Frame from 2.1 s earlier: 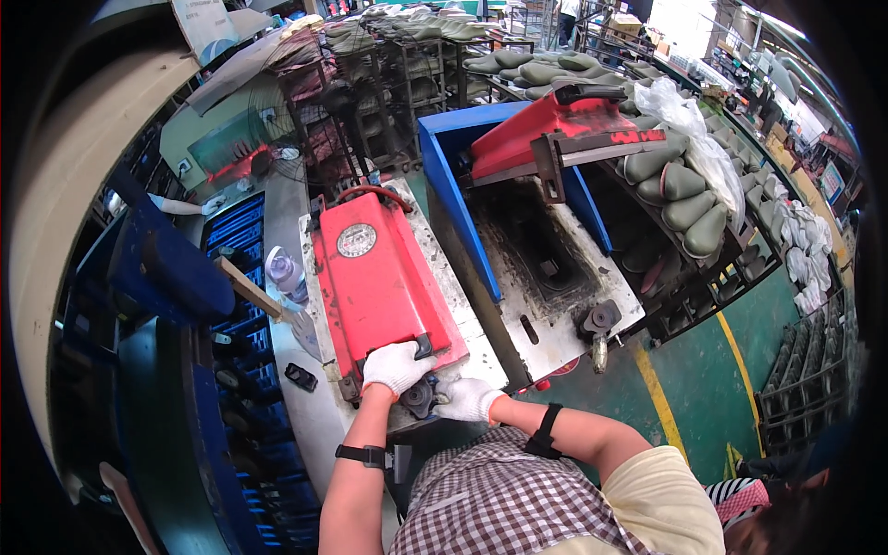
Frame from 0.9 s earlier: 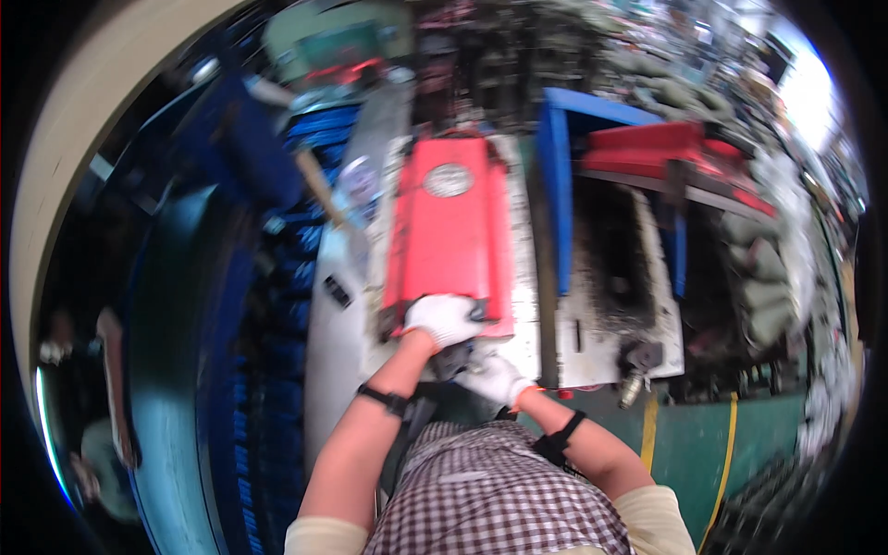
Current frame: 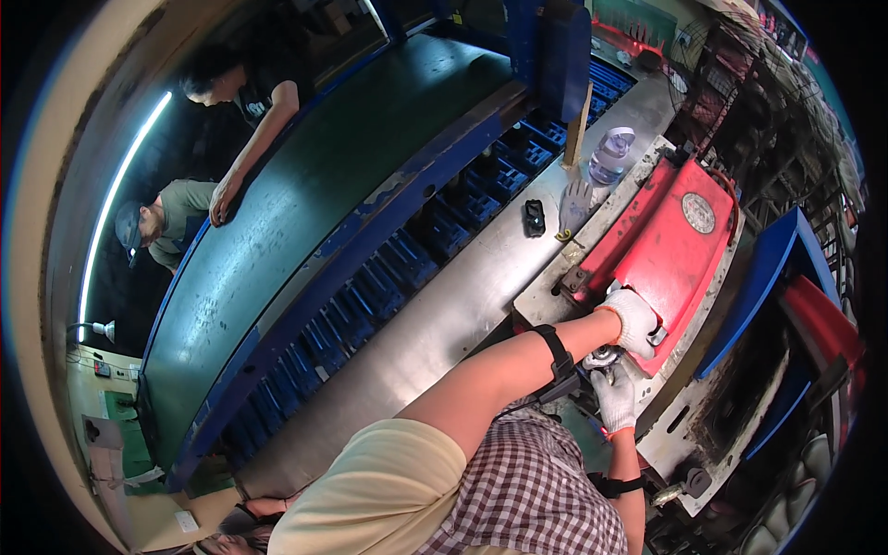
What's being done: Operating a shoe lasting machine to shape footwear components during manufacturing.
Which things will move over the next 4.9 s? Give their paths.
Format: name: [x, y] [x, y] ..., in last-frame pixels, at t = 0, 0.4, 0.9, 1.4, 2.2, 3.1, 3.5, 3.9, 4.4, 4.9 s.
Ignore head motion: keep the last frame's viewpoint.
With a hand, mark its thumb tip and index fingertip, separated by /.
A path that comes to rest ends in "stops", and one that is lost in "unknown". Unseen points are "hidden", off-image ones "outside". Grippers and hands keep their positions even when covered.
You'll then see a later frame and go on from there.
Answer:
black shoe on last: hidden hidden hidden hidden [306, 327] [301, 330] [398, 318] [659, 358] [772, 395] [759, 391]
red press lid with round label: [826, 333] [826, 333] [826, 333] [826, 333] [826, 333] [826, 333] [826, 333] [826, 333] [826, 333] [835, 360]
left hand: [645, 354]/[634, 333] [644, 354]/[635, 334] [644, 356]/[632, 333] [644, 357]/[633, 337] [314, 328]/[312, 341] [305, 331]/[313, 332] [381, 333]/[399, 329] [586, 401]/[597, 353] [794, 354]/[809, 299] unknown
right hand: [594, 376]/[598, 369] [597, 375]/[601, 372] [589, 373]/[596, 362] [591, 375]/[596, 365] [626, 402]/[630, 395] [630, 408]/[641, 402] [620, 396]/[625, 394] [618, 424]/[675, 374] [744, 379]/[770, 373] [724, 377]/[753, 371]

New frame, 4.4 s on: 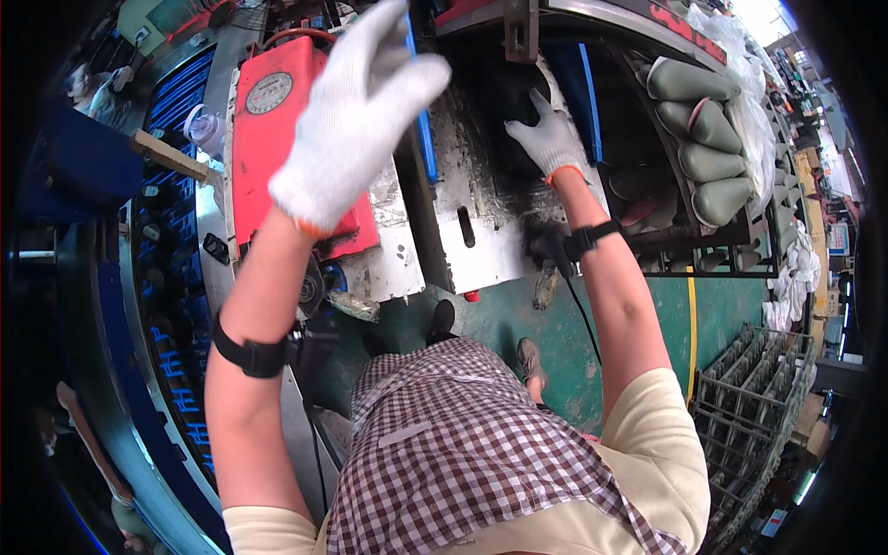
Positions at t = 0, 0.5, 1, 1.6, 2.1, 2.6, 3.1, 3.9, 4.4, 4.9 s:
black shoe on last: [513, 118] [510, 126] [543, 139] hidden hidden hidden hidden hidden hidden hidden
red press lid with round label: [597, 14] [596, 10] [591, 72] [518, 108] stops
rotary latch with taped lever: [548, 257] [548, 257] [548, 257] [559, 242] [567, 241] stops
left hand: [435, 71]/[403, 7] outside [636, 41]/outside [524, 223]/[556, 210] [474, 258]/[498, 224] [344, 241]/[326, 241] [371, 237]/[353, 231] [371, 237]/[354, 229] unknown
right hand: [508, 125]/[534, 90] [494, 142]/[520, 106] [597, 225]/[605, 215] [579, 277]/[559, 291] [570, 272]/[558, 282] [358, 298]/[359, 274] [379, 284]/[380, 264] stops

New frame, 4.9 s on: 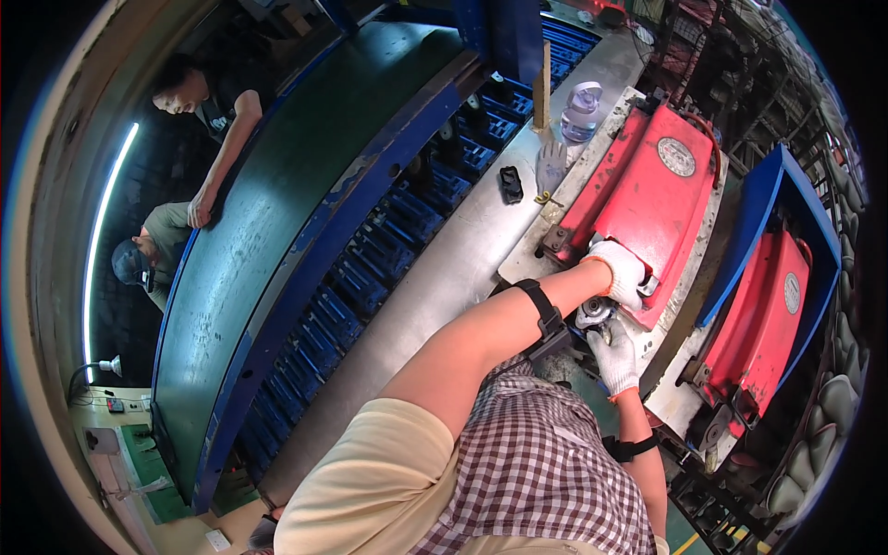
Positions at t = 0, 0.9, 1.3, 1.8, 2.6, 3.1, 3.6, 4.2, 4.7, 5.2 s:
black shoe on green last: hidden hidden hidden hidden hidden [636, 230] [465, 220] [398, 193] stops
red press lid with round label: [648, 204] [648, 204] [648, 204] [652, 202] [730, 168] [700, 153] [700, 153] hidden hidden hidden
rotary latch with taped lever: [594, 312] [596, 312] [590, 311] [589, 314] [571, 321] stops
left hand: [633, 306]/[623, 287] [635, 308]/[618, 284] [633, 307]/[618, 284] [633, 305]/[622, 284] [730, 193]/[749, 140] [541, 219]/[547, 212] [443, 248]/[449, 237] [386, 210]/[366, 198] [409, 300]/[393, 286] [412, 301]/[394, 287]
right hand: [592, 333]/[601, 323] [585, 334]/[596, 320] [577, 331]/[573, 328] [548, 313]/[536, 332] [608, 227]/[653, 210] [658, 255]/[639, 237] [576, 285]/[593, 262] [590, 292]/[593, 286] stops

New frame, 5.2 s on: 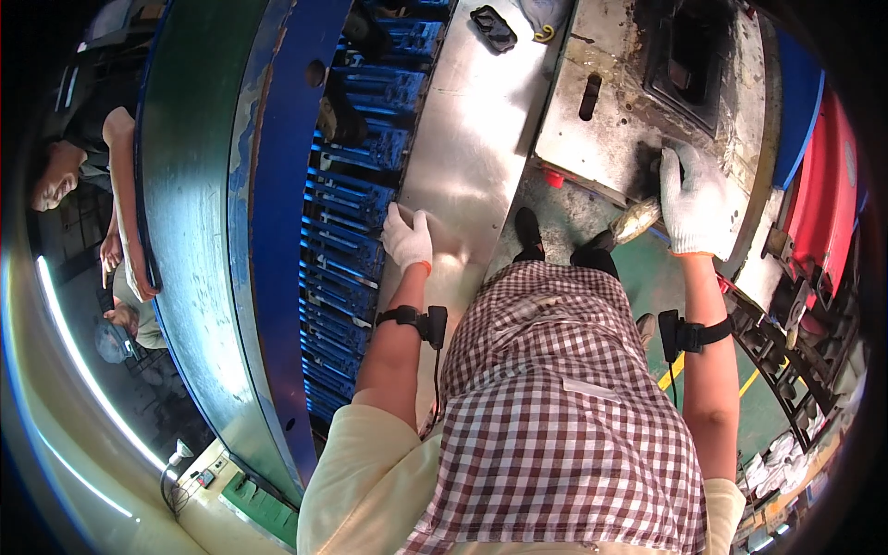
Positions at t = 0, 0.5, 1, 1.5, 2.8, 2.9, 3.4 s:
left hand: [420, 212]/[391, 205] [416, 211]/[388, 211] [399, 219]/[372, 222] [395, 236]/[364, 249] [388, 248]/[370, 236] [389, 248]/[373, 236] [376, 270]/[365, 253]

